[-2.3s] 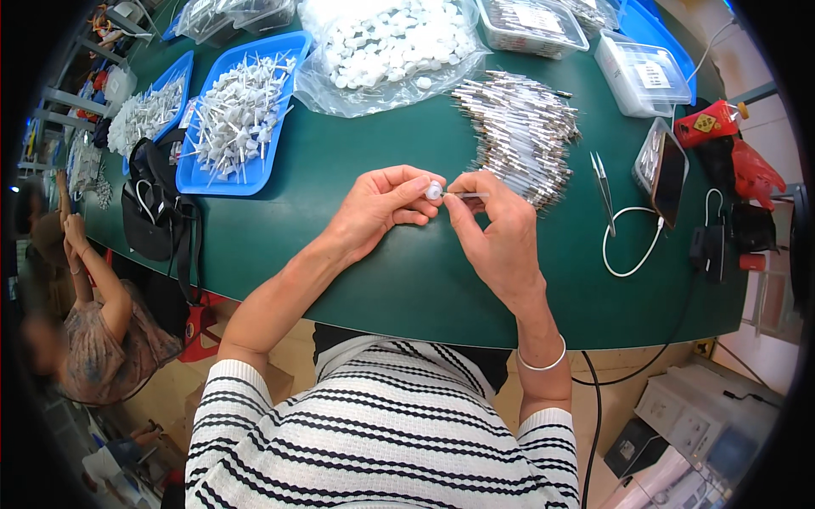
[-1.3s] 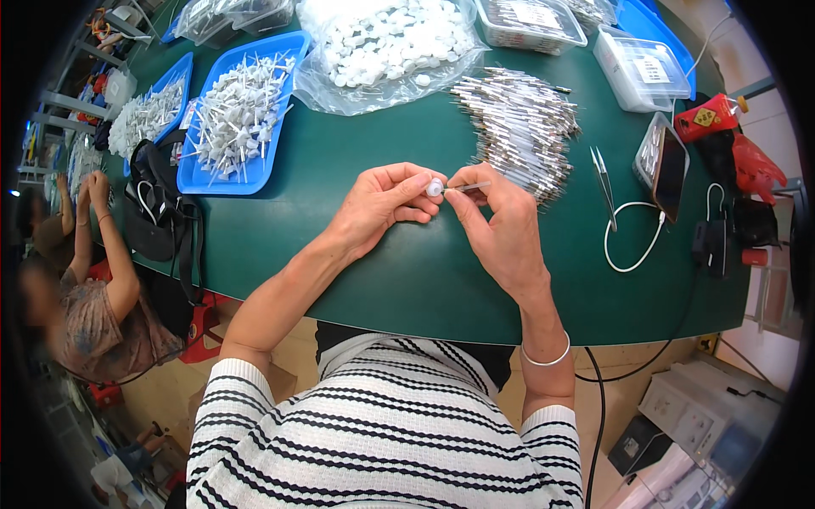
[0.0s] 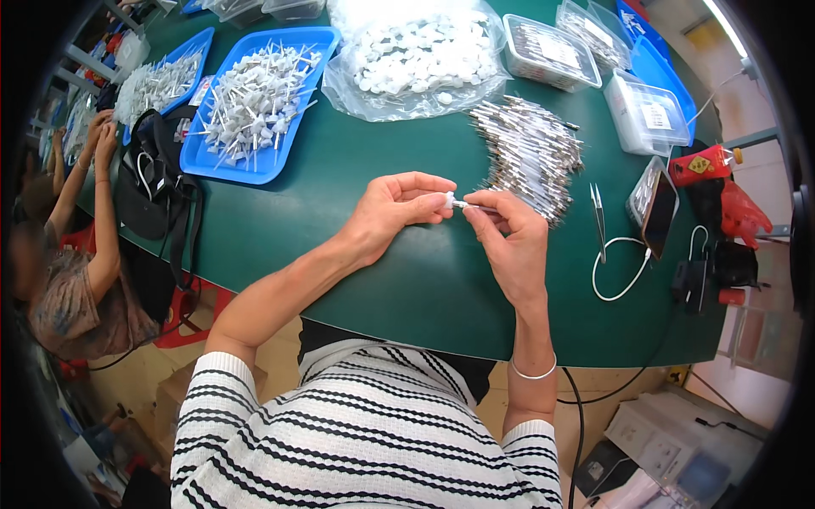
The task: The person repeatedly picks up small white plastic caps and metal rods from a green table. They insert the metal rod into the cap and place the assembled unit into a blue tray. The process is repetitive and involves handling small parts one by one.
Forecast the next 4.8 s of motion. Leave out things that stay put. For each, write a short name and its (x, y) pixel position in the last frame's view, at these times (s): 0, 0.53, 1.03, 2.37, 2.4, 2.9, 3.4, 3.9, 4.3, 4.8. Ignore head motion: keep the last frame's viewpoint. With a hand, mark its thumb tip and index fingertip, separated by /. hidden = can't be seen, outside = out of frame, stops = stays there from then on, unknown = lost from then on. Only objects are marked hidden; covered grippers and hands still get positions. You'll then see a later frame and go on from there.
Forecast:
small white plastic cap: (450, 200) (448, 199) (445, 204) (458, 206) (459, 204) (444, 218) (450, 226) (443, 227) hidden hidden
left hand: (442, 199)/(450, 187) (440, 200)/(449, 190) (437, 201)/(445, 192) (446, 214)/(455, 195) (445, 214)/(455, 196) (438, 209)/(437, 205) (449, 209)/(450, 213) (437, 220)/(436, 222) (248, 63)/(241, 59) (363, 84)/(366, 72)
right hand: (471, 211)/(471, 201) (467, 210)/(465, 211) (459, 213)/(464, 213) (465, 210)/(452, 211) (464, 211)/(451, 212) (455, 220)/(443, 224) (459, 227)/(444, 233) (450, 235)/(436, 226) (561, 240)/(562, 234) (494, 224)/(499, 216)

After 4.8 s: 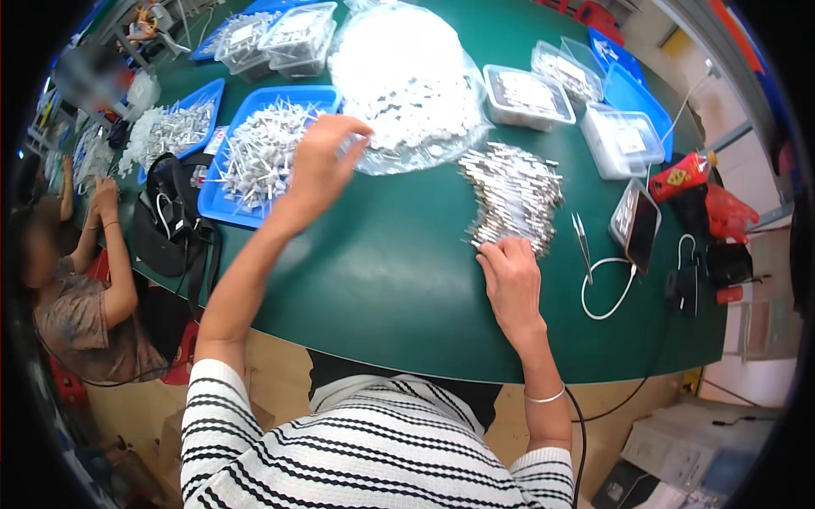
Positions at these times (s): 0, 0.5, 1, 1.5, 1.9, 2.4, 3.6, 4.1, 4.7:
thin metal rod: hidden hidden (456, 230) (473, 228) (469, 228) (476, 229) (472, 233) stops
left hand: (362, 142)/(365, 131) (433, 152)/(433, 144) (429, 240)/(438, 231) (423, 233)/(435, 223) (430, 239)/(442, 224) (421, 226)/(435, 224) unknown
right hand: (484, 259)/(488, 251) (478, 246)/(482, 242) (461, 239)/(461, 232) (471, 233)/(466, 219) (464, 234)/(457, 222) (466, 232)/(466, 224) (457, 234)/(463, 233) (455, 236)/(460, 235) (451, 237)/(458, 237)

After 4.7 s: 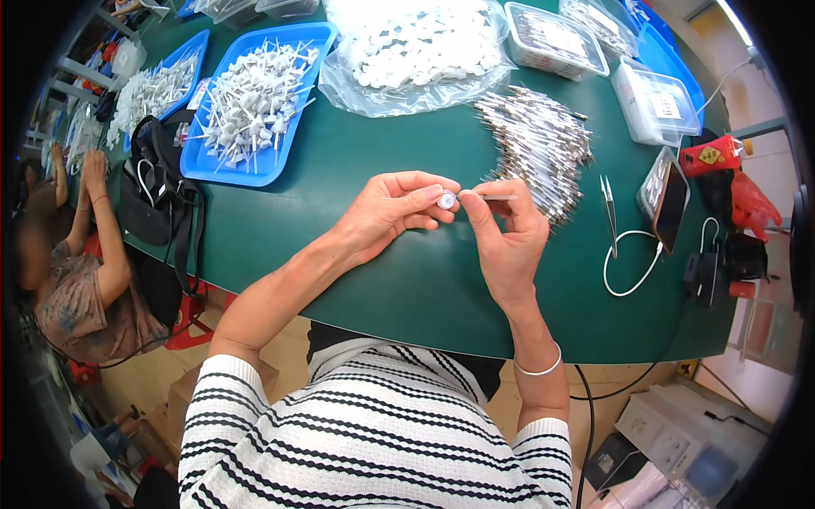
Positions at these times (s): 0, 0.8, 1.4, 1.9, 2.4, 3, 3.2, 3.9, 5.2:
thin metal rod: (488, 197) (486, 199) (484, 200) (481, 201) (481, 200) (480, 199) (479, 200) (480, 200) (459, 205)

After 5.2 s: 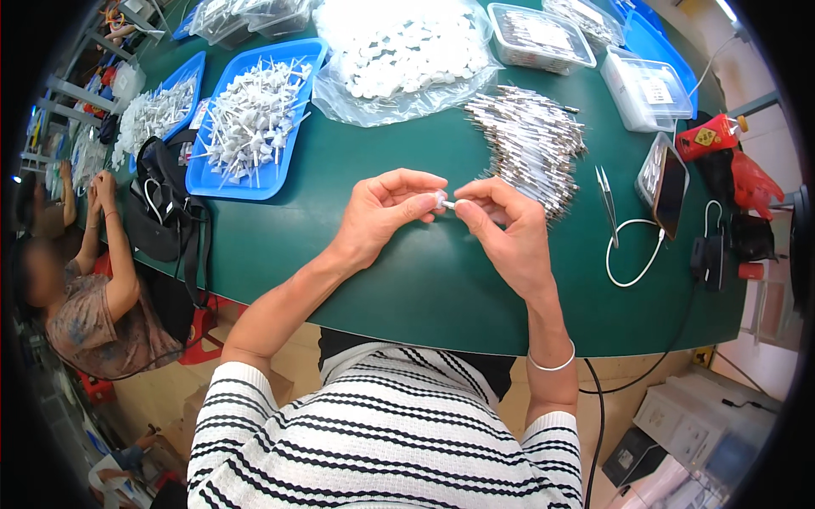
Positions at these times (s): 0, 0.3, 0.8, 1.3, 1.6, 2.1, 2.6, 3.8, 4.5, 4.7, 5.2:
small white plastic cap: (439, 201) (443, 200) (442, 202) (440, 207) (441, 204) (446, 215) (445, 199) (436, 220) (257, 106) hidden hidden
thin metal rod: (453, 205) (455, 206) (453, 208) (450, 213) (450, 211) hidden hidden hidden hidden (202, 92) hidden
left hand: (430, 198)/(440, 185) (433, 205)/(441, 185) (433, 208)/(437, 191) (432, 214)/(434, 201) (432, 213)/(436, 195) (432, 224)/(441, 210) (437, 221)/(434, 190) (425, 208)/(421, 215) (249, 110)/(250, 109) (214, 97)/(206, 99) (388, 91)/(386, 85)
right hand: (460, 206)/(459, 202) (458, 210)/(461, 213) (457, 211)/(464, 214) (453, 218)/(460, 220) (449, 214)/(453, 211) (450, 218)/(445, 220) (450, 212)/(454, 205) (439, 230)/(445, 227) (552, 227)/(554, 222) (536, 223)/(539, 222) (529, 223)/(535, 217)

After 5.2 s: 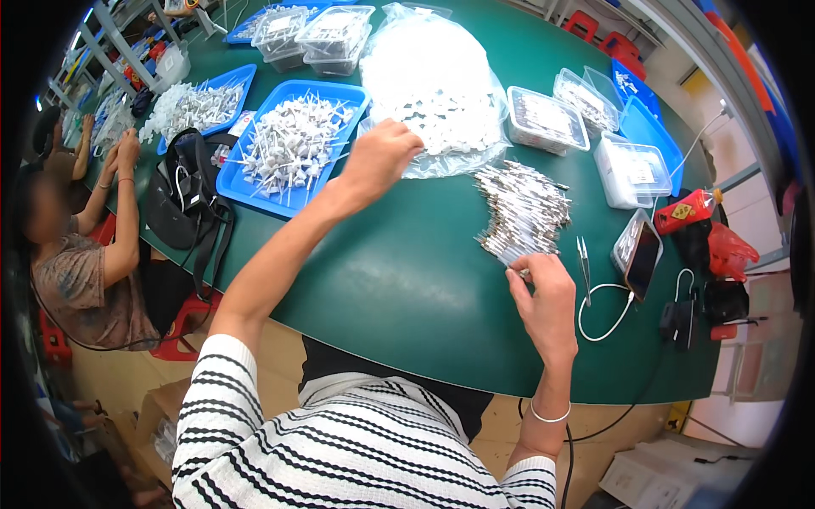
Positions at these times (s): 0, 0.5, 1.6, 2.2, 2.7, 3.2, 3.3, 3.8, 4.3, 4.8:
thin metal rod: hidden (513, 229) (481, 237) (491, 236) (482, 244) (476, 247) stops
left hand: (415, 150)/(414, 144) (426, 153)/(421, 150) (450, 254)/(453, 244) (440, 235)/(445, 235) (440, 235)/(452, 230) (440, 234)/(453, 235) (440, 233)/(453, 235) (439, 235)/(453, 235) (438, 234)/(452, 238) (438, 236)/(452, 242)
right hand: (514, 275)/(520, 270) (512, 231)/(513, 223) (483, 239)/(478, 234) (491, 238)/(487, 234) (471, 246)/(476, 239) (465, 248)/(471, 240) (465, 248)/(471, 240) (463, 248)/(470, 240) stops

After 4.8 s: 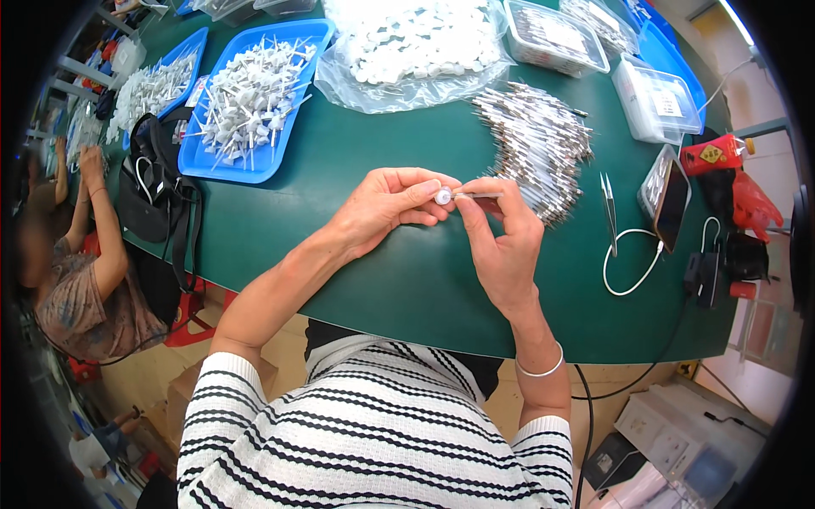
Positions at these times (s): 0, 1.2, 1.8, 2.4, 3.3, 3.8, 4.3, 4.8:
small white plastic cap: (442, 196) (449, 186) (448, 193) (447, 200) (458, 195) (449, 200) (441, 210) (382, 159)
thin metal rod: (476, 195) (465, 196) (460, 198) (455, 204) hidden hidden hidden (406, 151)
left hand: (434, 181)/(452, 185) (442, 192)/(451, 166) (439, 199)/(446, 183) (439, 206)/(443, 193) (446, 205)/(436, 196) (435, 198)/(425, 196) (433, 198)/(429, 205) (368, 150)/(370, 154)
right hand: (461, 199)/(470, 190) (467, 201)/(469, 192) (463, 205)/(473, 205) (456, 206)/(463, 210) (454, 210)/(466, 204) (449, 216)/(458, 209) (440, 227)/(446, 220) (505, 198)/(508, 188)

